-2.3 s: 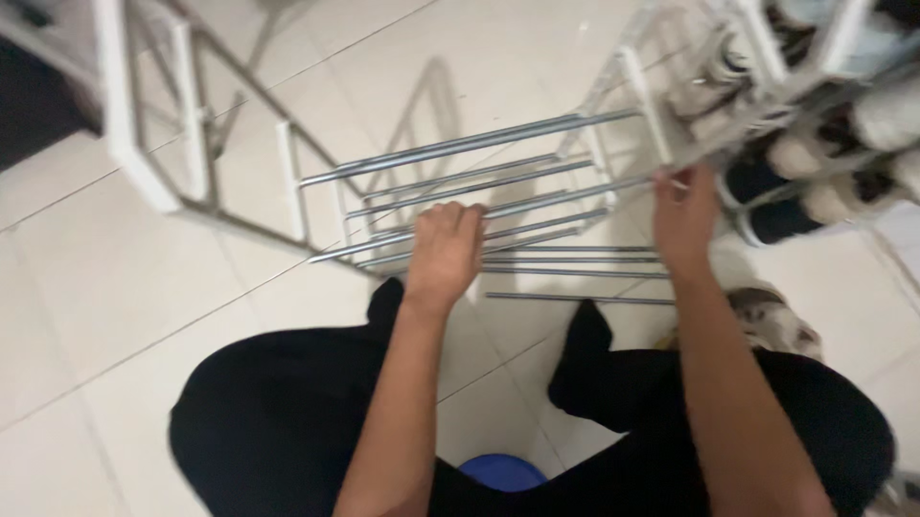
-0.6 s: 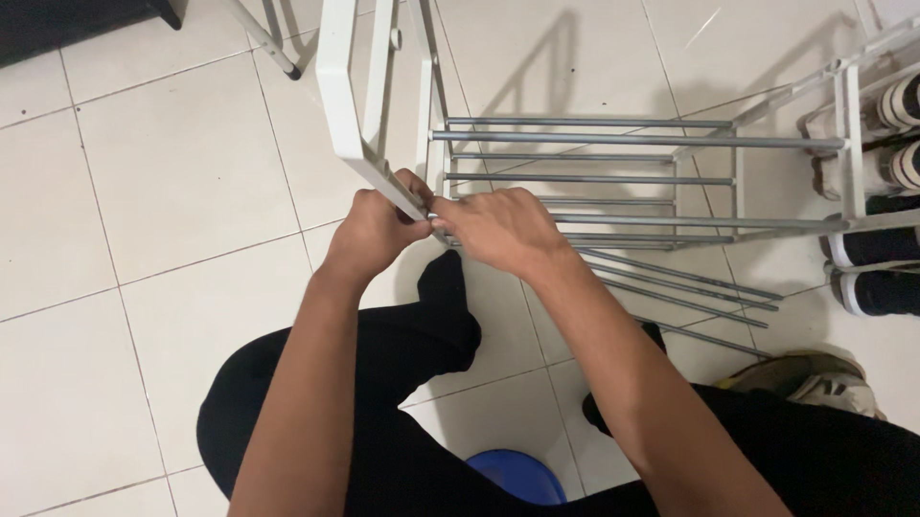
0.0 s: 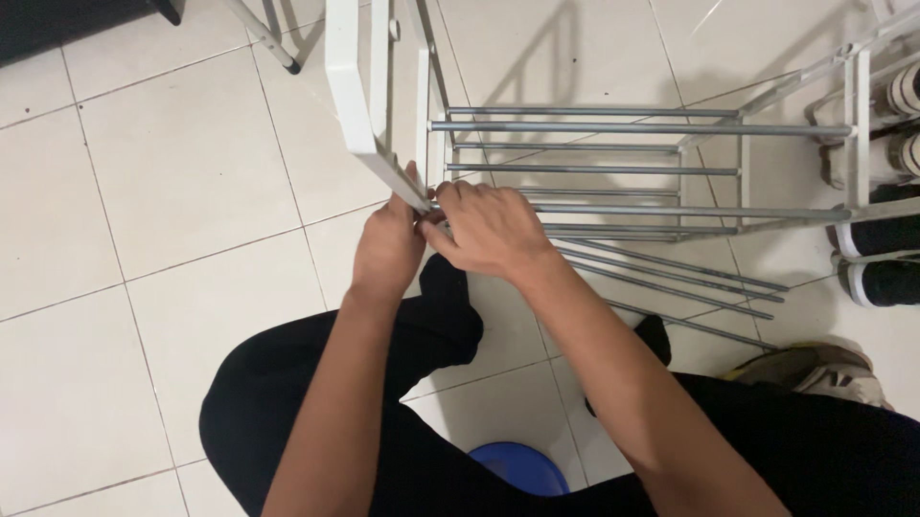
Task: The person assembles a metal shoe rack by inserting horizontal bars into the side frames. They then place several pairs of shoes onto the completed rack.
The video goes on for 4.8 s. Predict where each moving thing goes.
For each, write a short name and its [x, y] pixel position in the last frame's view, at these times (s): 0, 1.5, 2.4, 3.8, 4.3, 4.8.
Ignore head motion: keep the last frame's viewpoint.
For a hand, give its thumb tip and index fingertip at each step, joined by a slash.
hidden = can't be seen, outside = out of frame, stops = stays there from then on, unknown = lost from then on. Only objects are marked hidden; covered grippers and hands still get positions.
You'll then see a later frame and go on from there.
white and metal shoe rack: [611, 165] [616, 168] [601, 154] [629, 135] stops
gray metal rod: [635, 211] [615, 203] [596, 213] [642, 170] stops
left hand: [426, 217]/[407, 163] [511, 198]/[419, 171] [482, 110]/[413, 114] [619, 193]/[559, 137] [651, 225]/[631, 151] [599, 293]/[614, 278]
right hand: [428, 228]/[455, 209] [794, 206]/[859, 200] [763, 116]/[856, 123] [709, 199]/[751, 176] [732, 185]/[757, 175] [694, 287]/[701, 273]

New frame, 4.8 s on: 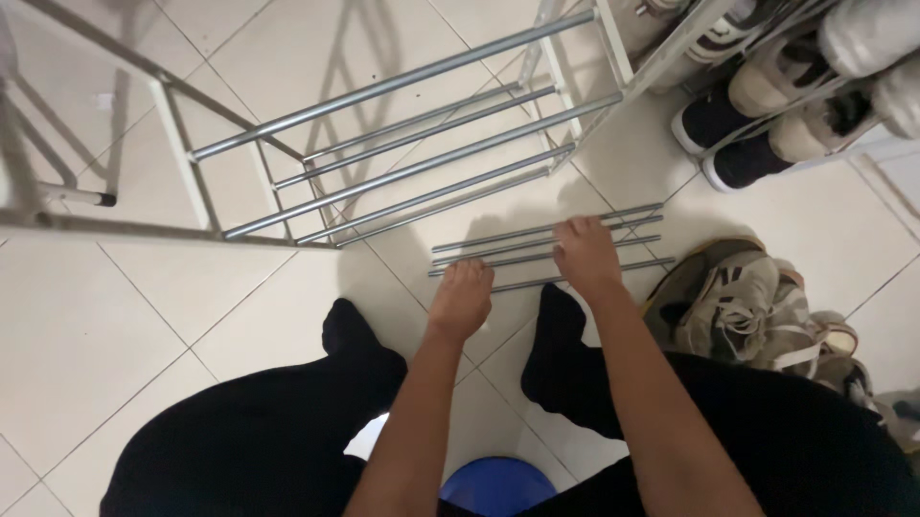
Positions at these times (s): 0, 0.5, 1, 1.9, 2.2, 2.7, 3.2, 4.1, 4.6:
white and metal shoe rack: [414, 144] [414, 144] [414, 144] [410, 145] [445, 158] [483, 206] [473, 213] [463, 227] [456, 230]
gray metal rod: [428, 164] [428, 164] [428, 164] [427, 173] [459, 199] [499, 274] [483, 286] [471, 310] [463, 308]
gray metal rod: [553, 280] [560, 273] [557, 267] [506, 159] [526, 172] [565, 246] [517, 209] [462, 141] [379, 72]
left hand: [480, 291]/[486, 270] [463, 295]/[466, 289] [442, 305]/[442, 291] [287, 192]/[237, 167] [293, 197]/[236, 167] [274, 181]/[189, 168] [253, 182]/[215, 168] [230, 169]/[208, 184] [215, 172]/[203, 168]
right hand: [558, 249]/[557, 234] [572, 268]/[570, 260] [564, 273]/[562, 266] [497, 191]/[512, 163] [517, 201]/[535, 185] [550, 288]/[561, 266] [484, 226]/[466, 190] [374, 162]/[396, 143] [341, 94]/[305, 76]

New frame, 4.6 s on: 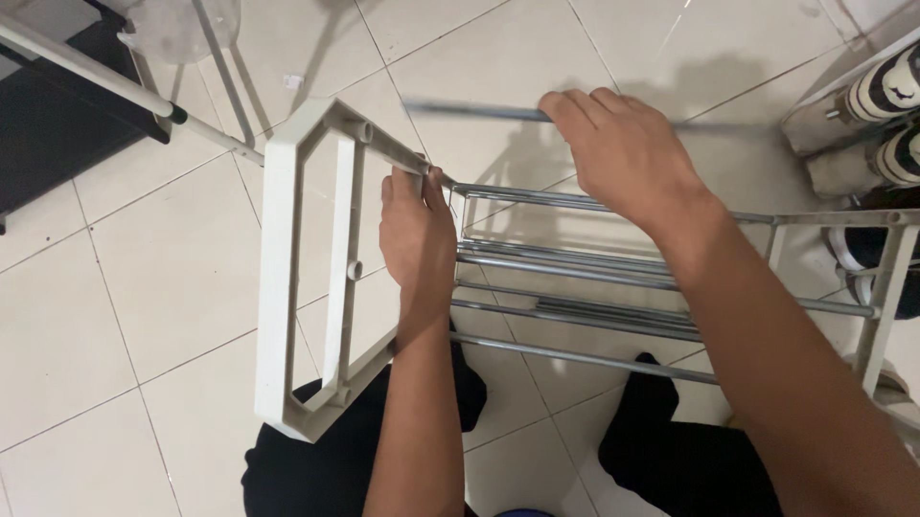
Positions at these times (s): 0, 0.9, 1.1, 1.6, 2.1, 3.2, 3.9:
gray metal rod: [625, 122] [658, 178] [656, 178] [671, 190] stops
right hand: [582, 135]/[555, 111] [531, 185]/[548, 166] [529, 183]/[540, 158] [516, 181]/[536, 176] [500, 182]/[520, 176] [481, 182]/[504, 172] [475, 174]/[502, 173]

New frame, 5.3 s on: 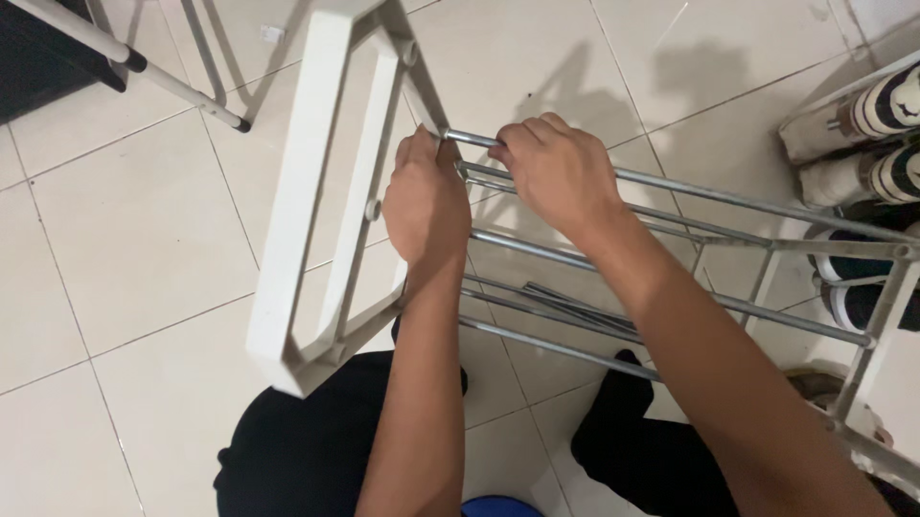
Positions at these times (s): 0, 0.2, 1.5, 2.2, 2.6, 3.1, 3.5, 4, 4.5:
white and metal shoe rack: [618, 276] [613, 273] [615, 264] [619, 273] [607, 267] [598, 271] [597, 276] stops
gray metal rod: [604, 362] [607, 363] [609, 348] [598, 352] [578, 354] [568, 357] [563, 361] [570, 372] [571, 369]
gray metal rod: [676, 187] [678, 188] [654, 171] [670, 177] [628, 170] [609, 173] [606, 178] [580, 195] [583, 191]
left hand: [447, 145]/[439, 137] [446, 146]/[434, 132] [460, 142]/[431, 129] [807, 251]/[871, 176] [866, 220]/[882, 204] [868, 216]/[844, 203] [878, 218]/[829, 202] [859, 213]/[807, 210] [839, 209]/[801, 209]
right hand: [493, 149]/[507, 145] [501, 141]/[500, 151] [789, 220]/[823, 224] [855, 268]/outside [914, 234]/outside outside outside outside [918, 196]/outside

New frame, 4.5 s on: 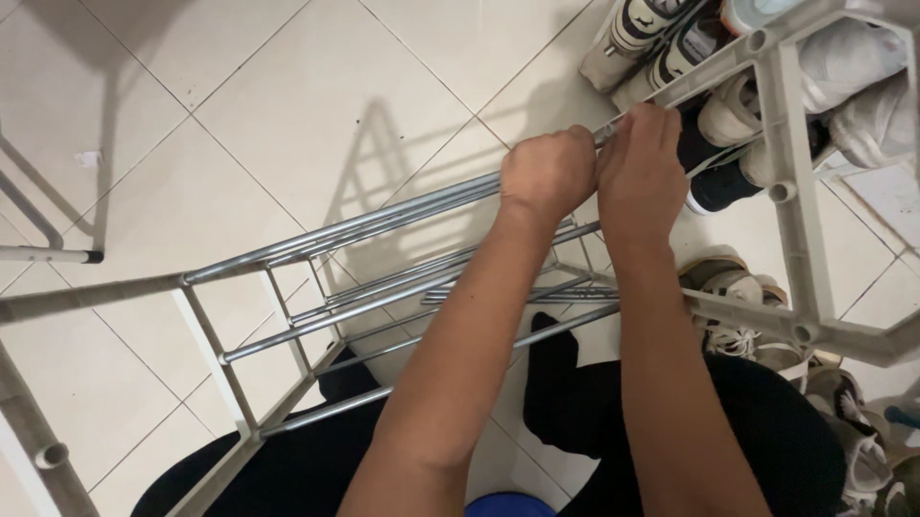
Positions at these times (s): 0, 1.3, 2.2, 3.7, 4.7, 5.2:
white and metal shoe rack: [424, 287] [421, 283] [442, 244] [437, 236] [424, 201] [422, 192]
gray metal rod: [431, 378] [430, 374] [450, 324] [461, 314] [458, 271] [448, 256]
gray metal rod: [395, 211] [396, 201] [410, 173] [407, 172] [376, 149] [384, 137]
left hand: [595, 148]/[573, 158] [601, 135]/[569, 140] [258, 229]/[159, 268] [287, 277]/[203, 321] [283, 282]/[222, 271] [306, 331]/[191, 345]
right hand: [622, 122]/[631, 114] [612, 122]/[622, 119] [562, 113]/[632, 114] [561, 187]/[645, 182] [545, 166]/[595, 119] [621, 237]/[687, 226]

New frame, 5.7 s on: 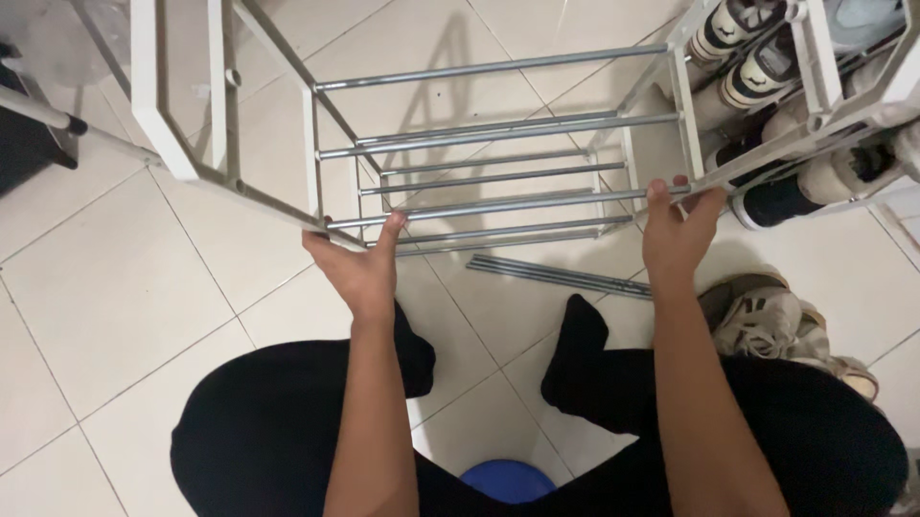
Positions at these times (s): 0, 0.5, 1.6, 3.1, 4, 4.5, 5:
white and metal shoe rack: [496, 144] [511, 123] [514, 112] [521, 130] stops
gray metal rod: [506, 205] [532, 169] [534, 175] [532, 185] [528, 194] [531, 197] [533, 200]
gray metal rod: [492, 66] [463, 37] hidden [487, 55] [499, 54] [504, 56] [496, 58]
gray metal rod: [575, 274] [575, 274] [598, 260] [586, 182] [586, 169] [580, 148] [576, 152]
left hand: [403, 215]/[316, 218] [428, 225]/[346, 216] [476, 268]/[480, 249] [321, 173]/[278, 140] [311, 161]/[270, 142] [308, 166]/[284, 157] [311, 167]/[285, 151]
right hand: [657, 187]/[694, 174] [672, 182]/[709, 148] [602, 267]/[595, 261] [520, 176]/[504, 135] [478, 177]/[454, 148] [470, 156]/[456, 139] [464, 150]/[467, 151]

